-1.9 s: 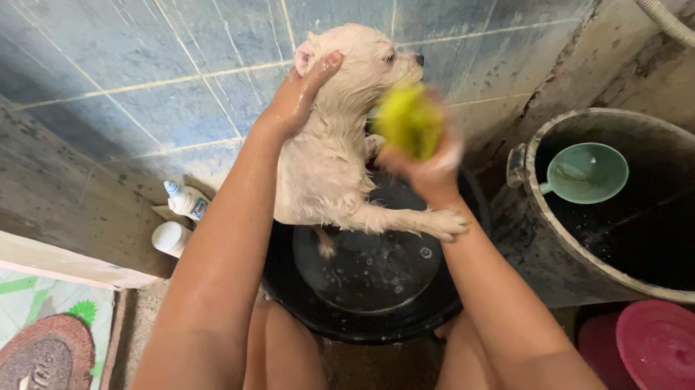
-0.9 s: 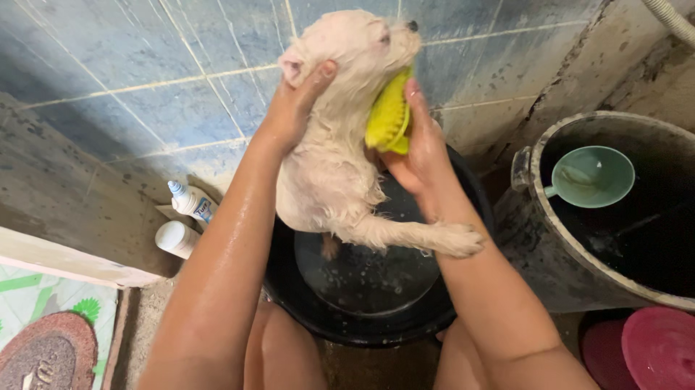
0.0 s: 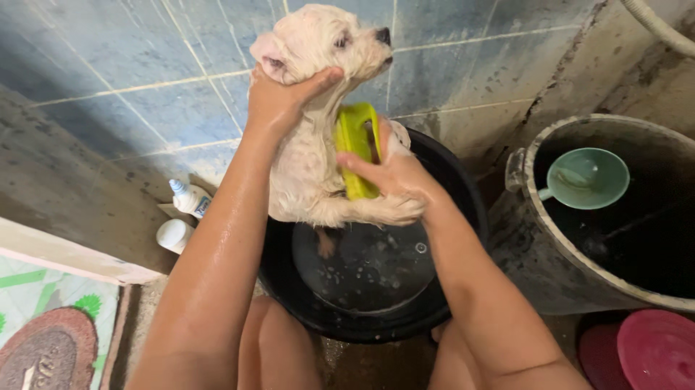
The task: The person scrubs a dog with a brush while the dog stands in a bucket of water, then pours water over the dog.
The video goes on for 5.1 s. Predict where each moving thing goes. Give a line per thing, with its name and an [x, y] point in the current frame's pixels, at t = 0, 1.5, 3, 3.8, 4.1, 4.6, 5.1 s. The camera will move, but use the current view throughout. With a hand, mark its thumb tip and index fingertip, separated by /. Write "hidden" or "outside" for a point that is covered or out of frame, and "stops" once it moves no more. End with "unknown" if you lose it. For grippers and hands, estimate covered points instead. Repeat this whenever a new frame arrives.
yellow scrub brush: [357, 148] [354, 138] [354, 156] [364, 143] [424, 102] [385, 162] [385, 161]
small wet white dog: [309, 146] [317, 156] [316, 169] [315, 156] [324, 145] [316, 142] [313, 141]
left hand: [338, 74]/[310, 45] [356, 110]/[346, 102] [361, 118]/[296, 33] [324, 117]/[317, 97] [319, 106]/[310, 88] [305, 96]/[289, 69] [312, 103]/[291, 66]
right hand: [341, 159]/[364, 114] [343, 164]/[358, 123] [350, 195]/[346, 151] [364, 170]/[374, 125] [410, 123]/[428, 87] [389, 178]/[390, 138] [375, 159]/[399, 115]

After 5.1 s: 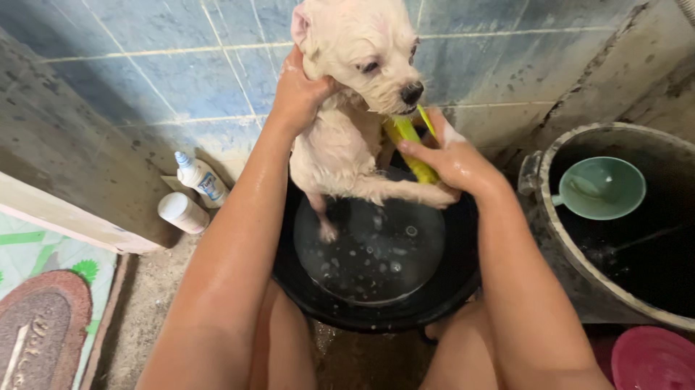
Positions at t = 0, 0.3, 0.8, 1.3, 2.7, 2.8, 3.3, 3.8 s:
yellow scrub brush: [413, 146] [451, 92] [454, 80] [458, 67] [499, 59] [423, 57] [404, 174] [379, 96]
small wet white dog: [342, 119] [363, 118] [387, 116] [321, 103] [328, 105] [336, 104] [339, 106] [337, 118]
left hand: [347, 80]/[327, 40] [356, 81]/[332, 23] [375, 95]/[353, 41] [303, 75]/[269, 56] [321, 55]/[276, 29] [330, 50]/[286, 22] [348, 46]/[284, 2] [382, 38]/[335, 17]
right hand: [403, 143]/[430, 100] [456, 81]/[442, 74] [393, 135]/[406, 100] [454, 56]/[464, 54] [489, 64]/[517, 49] [422, 64]/[437, 36] [404, 192]/[413, 171] [376, 124]/[397, 73]

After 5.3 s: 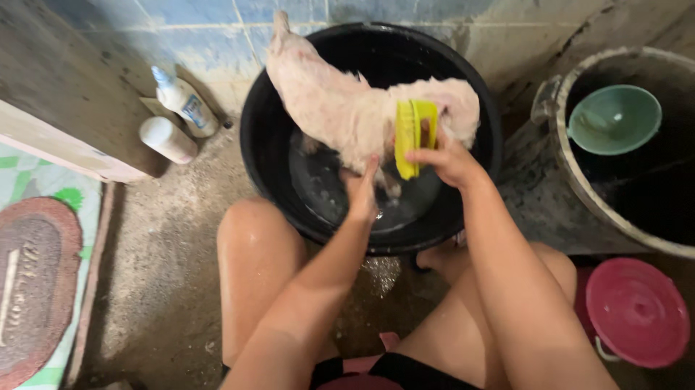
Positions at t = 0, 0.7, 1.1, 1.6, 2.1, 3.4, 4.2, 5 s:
yellow scrub brush: [415, 134] [404, 214] [350, 157] [346, 147] [369, 184] [411, 226] [385, 194] [372, 168]
small wet white dog: [353, 110] [363, 113] [365, 103] [375, 95] [377, 101] [381, 106] [381, 102] [379, 100]
left hand: [370, 157]/[342, 154] [362, 158]/[403, 155] [349, 163]/[371, 149] [356, 160]/[377, 146] [366, 162]/[389, 154] [375, 161]/[385, 175] [375, 170]/[400, 159] [368, 169]/[387, 150]
right hand: [408, 159]/[405, 124] [393, 229]/[406, 191] [345, 178]/[353, 139] [339, 170]/[349, 137] [364, 205]/[375, 165] [397, 243]/[417, 215] [373, 213]/[389, 182] [363, 184]/[380, 154]

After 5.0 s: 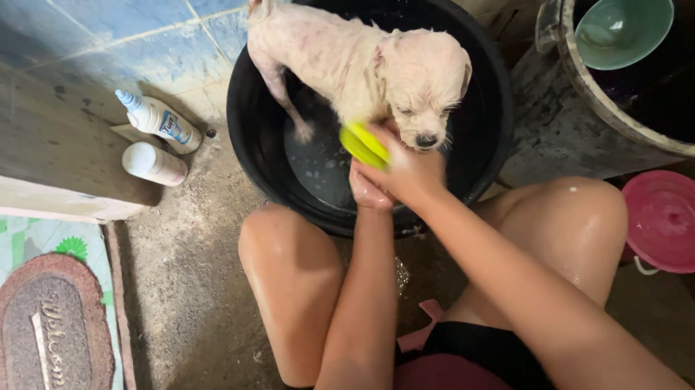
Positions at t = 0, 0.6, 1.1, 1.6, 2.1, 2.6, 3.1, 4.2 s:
yellow scrub brush: [365, 146] [402, 150] [409, 164] [430, 146] [402, 168] [440, 206] [444, 131] [490, 145]
small wet white dog: [350, 67] [340, 66] [345, 67] [352, 64] [343, 61] [350, 45] [355, 46] [362, 48]
left hand: [360, 147]/[374, 121] [363, 144]/[383, 129] [386, 144]/[387, 129] [378, 132]/[405, 120] [370, 141]/[384, 132] [358, 94]/[388, 86] [332, 99]/[389, 101] [387, 102]/[396, 104]
right hand: [361, 166]/[370, 128] [390, 147]/[409, 127] [400, 154]/[410, 151] [440, 125]/[433, 128] [405, 139]/[396, 144] [439, 193]/[432, 182] [468, 115]/[445, 80] [471, 162]/[480, 120]

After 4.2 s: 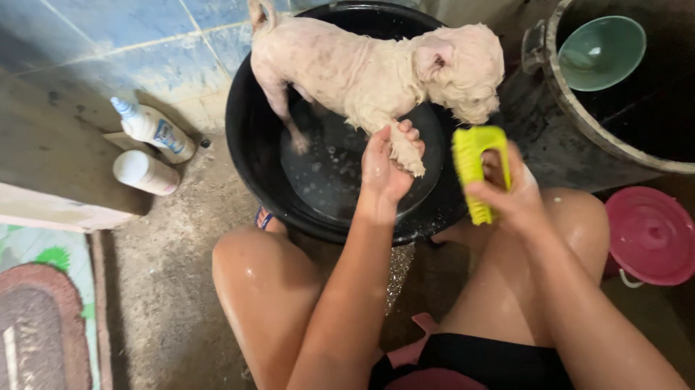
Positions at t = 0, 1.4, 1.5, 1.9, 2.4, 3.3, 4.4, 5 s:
yellow scrub brush: [481, 171] [487, 97] [504, 82] [450, 135] [423, 131] [448, 85] [425, 103] [410, 110]
small wet white dog: [364, 76] [353, 71] [354, 70] [346, 69] [342, 67] [346, 40] outside [249, 6]
left hand: [386, 126]/[395, 128] [423, 103]/[418, 101] [420, 97]/[409, 101] [409, 96]/[398, 97] [393, 88]/[389, 89] [374, 64]/[373, 72] [263, 78]/[298, 89] [203, 19]/[246, 23]
right hand: [463, 186]/[472, 147] [455, 115]/[508, 56] [462, 99]/[526, 42] [429, 145]/[468, 104] [401, 146]/[437, 119] [416, 106]/[471, 67] [442, 97]/[432, 83] [428, 100]/[412, 89]

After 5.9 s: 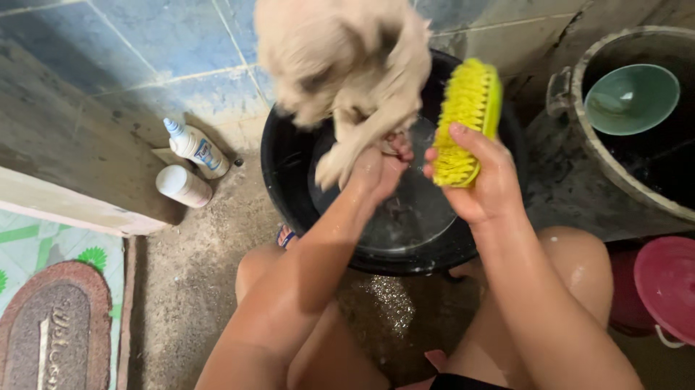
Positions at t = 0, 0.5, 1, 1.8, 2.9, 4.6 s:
yellow scrub brush: [467, 119] [493, 122] [432, 192] [447, 167] [290, 290] [310, 279]
small wet white dog: [347, 63] [269, 109] [219, 137] [214, 251] [181, 312] [305, 86]
left hand: [379, 117]/[393, 126] [276, 151]/[265, 145] [274, 142]/[222, 143] [207, 254]/[193, 259] [157, 328]/[182, 319] [333, 93]/[323, 46]
right hand: [460, 131]/[449, 125] [482, 128]/[488, 110] [418, 197]/[437, 185] [422, 204]/[448, 164] [257, 312]/[265, 284] unknown

